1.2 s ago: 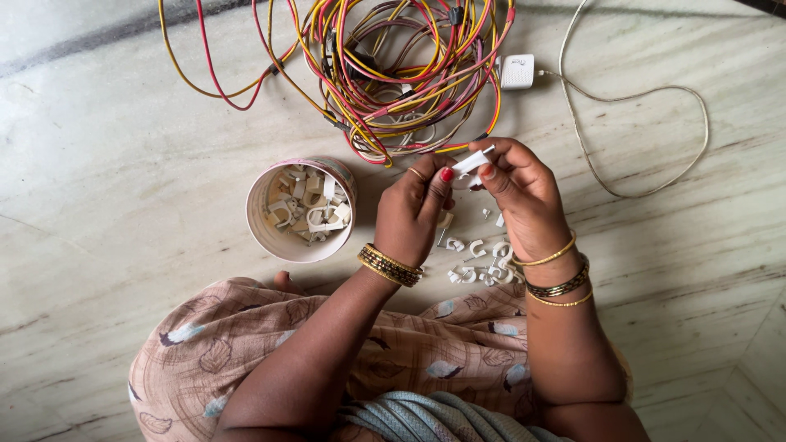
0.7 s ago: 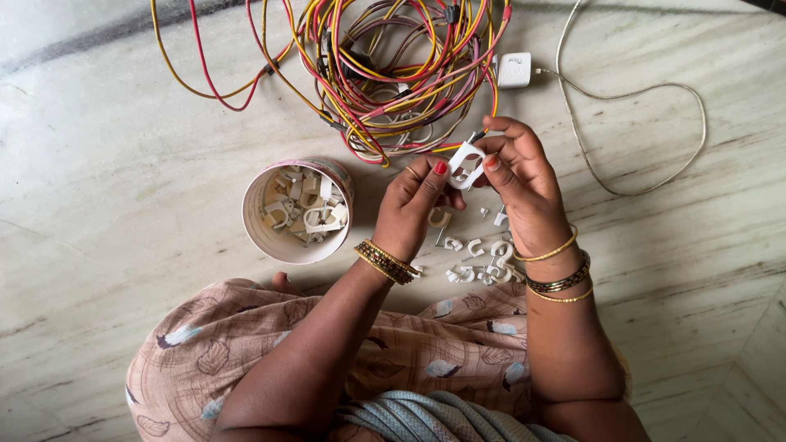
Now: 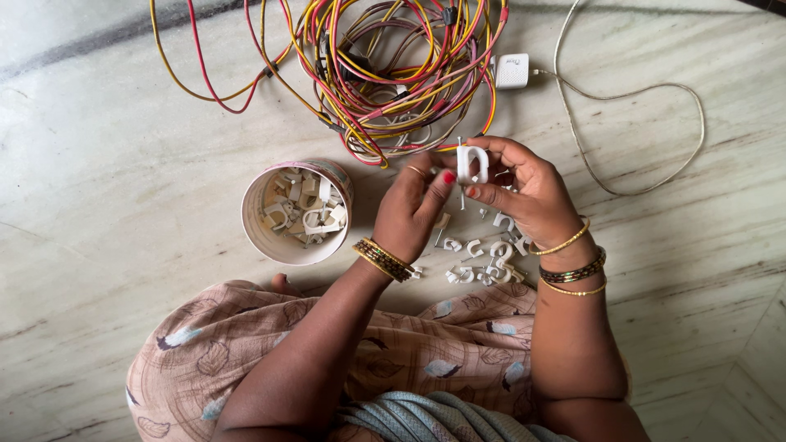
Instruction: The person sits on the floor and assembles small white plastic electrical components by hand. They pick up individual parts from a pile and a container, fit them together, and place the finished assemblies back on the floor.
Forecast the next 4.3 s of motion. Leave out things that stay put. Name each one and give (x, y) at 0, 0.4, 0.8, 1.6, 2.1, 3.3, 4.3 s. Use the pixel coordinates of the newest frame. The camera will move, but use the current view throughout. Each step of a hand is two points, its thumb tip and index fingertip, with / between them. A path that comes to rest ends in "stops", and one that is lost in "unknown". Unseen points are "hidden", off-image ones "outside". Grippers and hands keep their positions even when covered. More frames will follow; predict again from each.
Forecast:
large white plastic cable clip with nail: (472, 165) (457, 179) hidden hidden hidden (475, 144) hidden
left hand: (450, 181)/(444, 171) (471, 192)/(449, 140) (463, 180)/(453, 154) (460, 181)/(448, 174) (457, 177)/(443, 174) (465, 163)/(467, 145) (363, 195)/(362, 173)
right hand: (469, 190)/(467, 144) (466, 186)/(452, 166) (441, 202)/(436, 198) (431, 211)/(433, 211) (428, 206)/(431, 202) (467, 166)/(484, 118) (483, 189)/(484, 175)

